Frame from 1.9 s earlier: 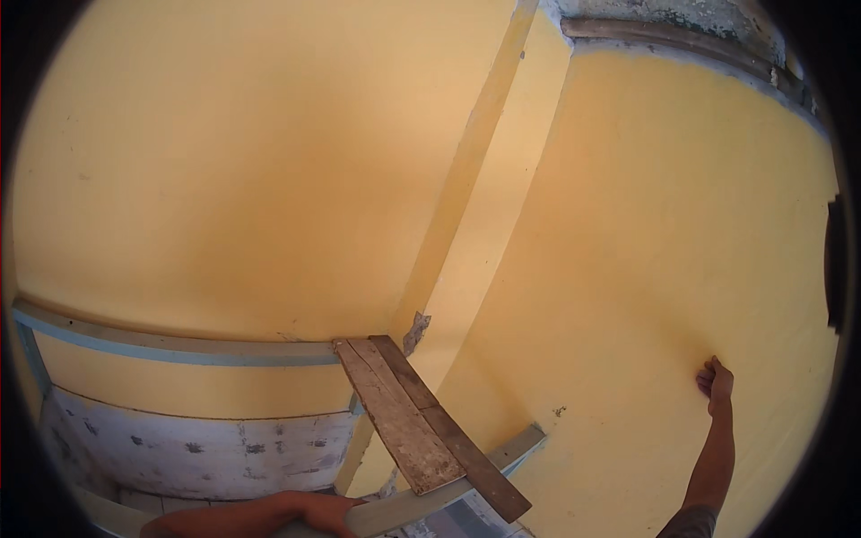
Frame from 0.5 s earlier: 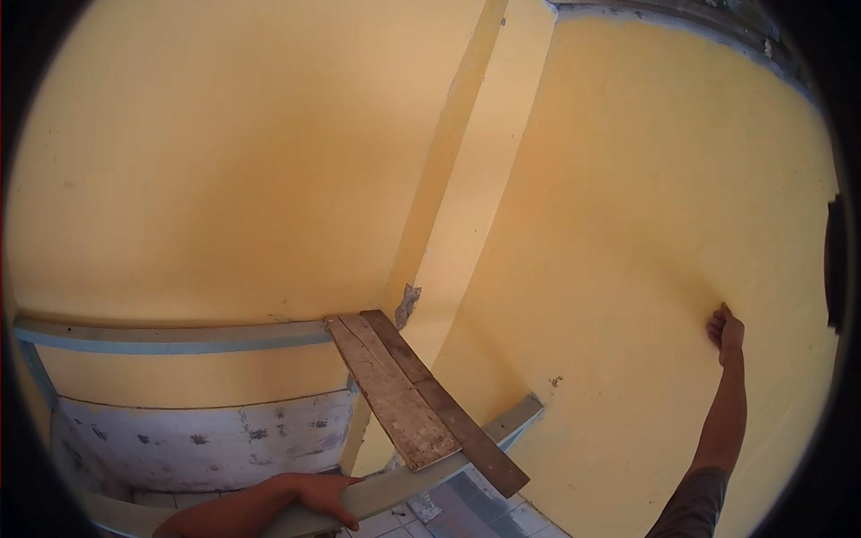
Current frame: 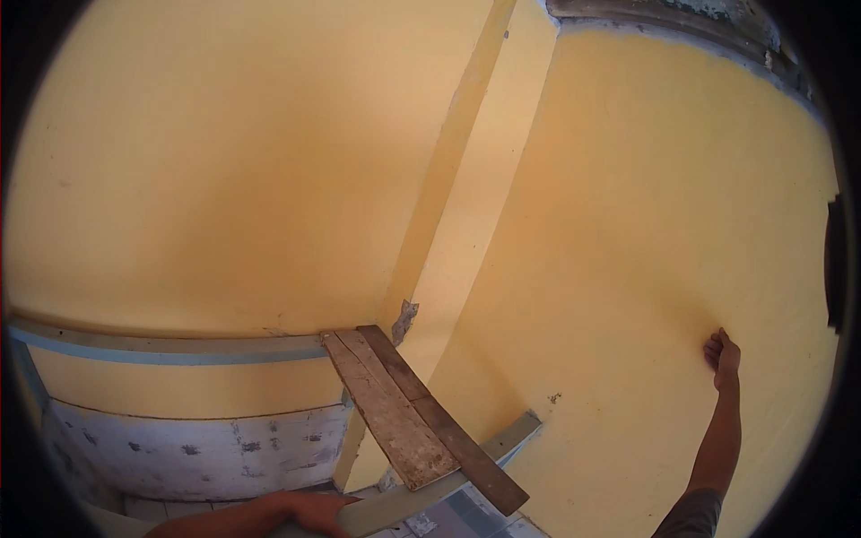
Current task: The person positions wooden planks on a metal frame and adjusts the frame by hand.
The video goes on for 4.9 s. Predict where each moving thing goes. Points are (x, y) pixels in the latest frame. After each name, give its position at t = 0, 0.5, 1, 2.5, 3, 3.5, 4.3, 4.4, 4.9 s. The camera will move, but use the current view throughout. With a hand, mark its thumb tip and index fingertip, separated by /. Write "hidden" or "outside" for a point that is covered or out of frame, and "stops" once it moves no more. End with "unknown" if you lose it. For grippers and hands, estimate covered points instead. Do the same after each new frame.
right hand: (722, 327)/(715, 339) (711, 349)/(705, 360) (704, 366)/(697, 378) (699, 355)/(692, 361) (698, 355)/(690, 361) (699, 355)/(691, 361) (692, 363)/(684, 369) (691, 365)/(683, 371) (679, 381)/(670, 388)

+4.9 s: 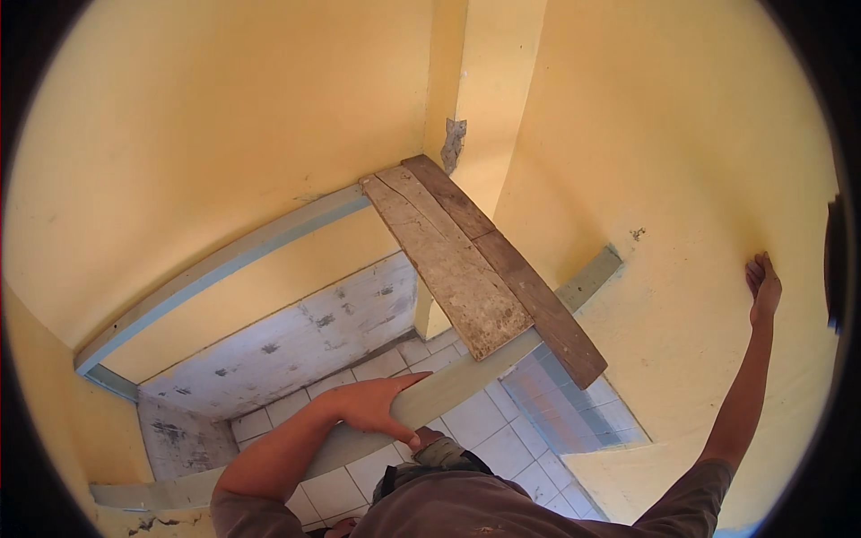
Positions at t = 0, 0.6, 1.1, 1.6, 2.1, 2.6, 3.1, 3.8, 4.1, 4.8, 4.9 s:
left hand: (414, 440)/(432, 377) (369, 169)/(373, 207) (465, 43)/(437, 28) (435, 94)/(424, 107) (459, 184)/(455, 186) (410, 406)/(414, 368) (428, 420)/(422, 390) (424, 415)/(417, 381) (418, 407)/(411, 373) (424, 403)/(422, 372) (427, 404)/(425, 372)
right hand: (766, 254)/(755, 257) (757, 267)/(746, 272) (762, 280)/(752, 285) (766, 287)/(757, 286) (762, 281)/(752, 282) (747, 274)/(736, 282) (577, 438)/(578, 435) (535, 469)/(535, 473) (539, 474)/(540, 478) (551, 504)/(549, 510) (551, 492)/(554, 495)

